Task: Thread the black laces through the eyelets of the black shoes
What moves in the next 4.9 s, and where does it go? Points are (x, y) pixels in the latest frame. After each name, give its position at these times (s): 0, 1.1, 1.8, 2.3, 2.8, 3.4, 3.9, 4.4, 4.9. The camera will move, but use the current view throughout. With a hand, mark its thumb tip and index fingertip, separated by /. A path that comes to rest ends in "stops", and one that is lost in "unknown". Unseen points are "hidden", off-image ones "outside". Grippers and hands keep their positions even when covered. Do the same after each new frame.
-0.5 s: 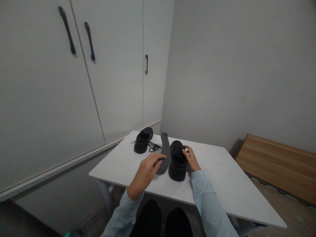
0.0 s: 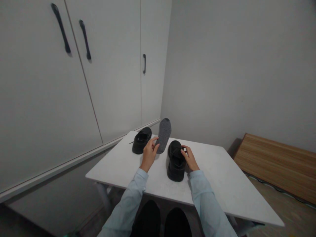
black shoe: (176, 161) (176, 161) (176, 157) (176, 157) (176, 156) (172, 144) (159, 138) (157, 140) (155, 142)
gray insole: (164, 136) (155, 144) (155, 146) (155, 146) (155, 146) (155, 146) hidden hidden hidden
left hand: (158, 144)/(158, 139) (156, 150)/(152, 144) (187, 173)/(184, 162) (180, 176)/(184, 162) (178, 171)/(183, 158) (170, 158)/(176, 148) (157, 149)/(161, 140) (155, 152)/(159, 143) (169, 152)/(171, 145)
right hand: (182, 150)/(181, 146) (181, 150)/(180, 146) (184, 149)/(181, 146) (187, 155)/(183, 150) (186, 156)/(183, 152) stops

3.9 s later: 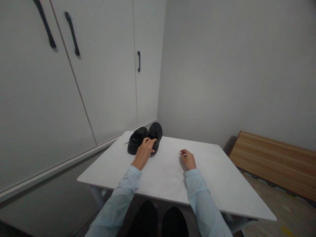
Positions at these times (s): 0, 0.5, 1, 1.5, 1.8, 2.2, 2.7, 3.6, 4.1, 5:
black shoe: (155, 138) (153, 140) (151, 142) (151, 142) (151, 142) (151, 142) (151, 142) (153, 140) (158, 137) (173, 155)
left hand: (153, 150)/(157, 140) (151, 152)/(155, 143) (165, 152)/(167, 145) (169, 162)/(173, 159) (169, 166)/(173, 162) (169, 166)/(173, 164) (167, 160)/(170, 158) (150, 151)/(154, 144) (156, 149)/(160, 144) (175, 171)/(177, 164)
right hand: (183, 154)/(180, 152) (182, 155)/(179, 152) (182, 155)/(179, 153) (180, 156)/(177, 153) (176, 158)/(172, 156) (174, 160)/(170, 159) (176, 162)/(172, 161) (179, 161)/(175, 158) (180, 159)/(176, 156) (182, 152)/(180, 150)

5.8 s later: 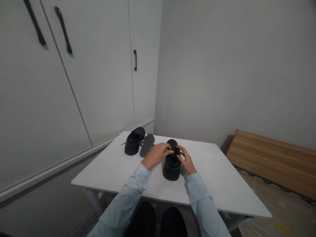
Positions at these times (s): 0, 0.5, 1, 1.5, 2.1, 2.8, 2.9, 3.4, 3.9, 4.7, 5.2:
black shoe: (172, 161) (172, 160) (172, 160) (172, 160) (172, 160) (167, 157) (166, 157) (168, 145) (164, 171) (171, 144) (172, 145)
gray insole: (147, 145) (150, 139) (149, 142) (150, 138) (166, 141) (175, 159) (175, 160) (173, 169) (172, 173) (169, 183) (167, 186)
left hand: (173, 152)/(171, 151) (154, 146)/(153, 143) (149, 150)/(150, 148) (148, 142)/(149, 141) (163, 147)/(165, 143) (182, 182)/(182, 180) (182, 185)/(183, 182) (178, 164)/(179, 156) (172, 146)/(175, 141) (172, 157)/(174, 156) (170, 157)/(173, 157)
right hand: (177, 155)/(176, 147) (178, 155)/(177, 147) (178, 155)/(177, 147) (178, 155)/(177, 147) (179, 153)/(176, 147) (183, 151)/(179, 145) (183, 152)/(179, 147) (182, 153)/(179, 149) (180, 156)/(179, 163) (174, 153)/(173, 147) (173, 153)/(172, 148)

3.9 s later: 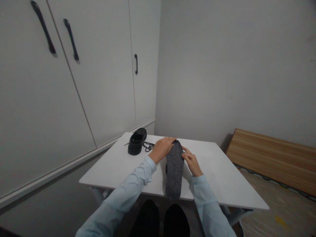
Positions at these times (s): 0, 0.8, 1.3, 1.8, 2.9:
black shoe: (166, 168) (172, 143) (173, 144) hidden (175, 145)
gray insole: (174, 170) (172, 179) (170, 182) (170, 185) (176, 172)
left hand: (174, 145)/(176, 140) (174, 155)/(176, 154) (172, 156)/(175, 155) (172, 157)/(174, 156) (175, 155)/(176, 156)
right hand: (182, 154)/(180, 160) (175, 152)/(174, 146) (175, 152)/(173, 147) unknown

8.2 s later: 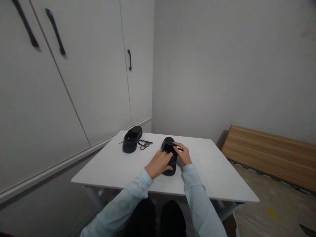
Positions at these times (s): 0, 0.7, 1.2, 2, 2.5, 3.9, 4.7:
black shoelace: (144, 144) (144, 144) (144, 144) (147, 143) (155, 151) (154, 150) (156, 152)
left hand: (171, 170)/(172, 159) (171, 171)/(166, 165) (170, 139)/(171, 137) (160, 147)/(159, 145) (152, 142)/(151, 142) (152, 136)/(152, 137) (160, 142)/(162, 142)
right hand: (174, 147)/(172, 143) (174, 148)/(171, 143) (174, 149)/(170, 145) (175, 149)/(169, 145) (175, 150)/(170, 145) (170, 147)/(167, 146) (169, 143)/(165, 141)

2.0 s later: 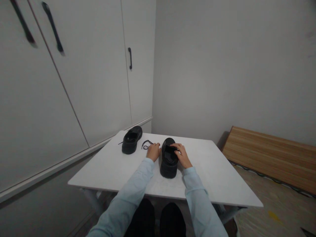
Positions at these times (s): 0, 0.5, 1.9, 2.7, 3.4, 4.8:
black shoelace: (148, 144) (156, 152) (154, 151) (156, 154) (147, 152) (149, 151)
left hand: (160, 148)/(160, 146) (152, 143)/(151, 143) (153, 137)/(152, 138) (161, 143)/(162, 143) (163, 144)/(164, 143) (167, 141)/(169, 143)
right hand: (176, 151)/(170, 146) (176, 151)/(171, 146) (171, 149)/(168, 147) (169, 145)/(166, 142) (168, 145)/(166, 143) (170, 141)/(169, 142)

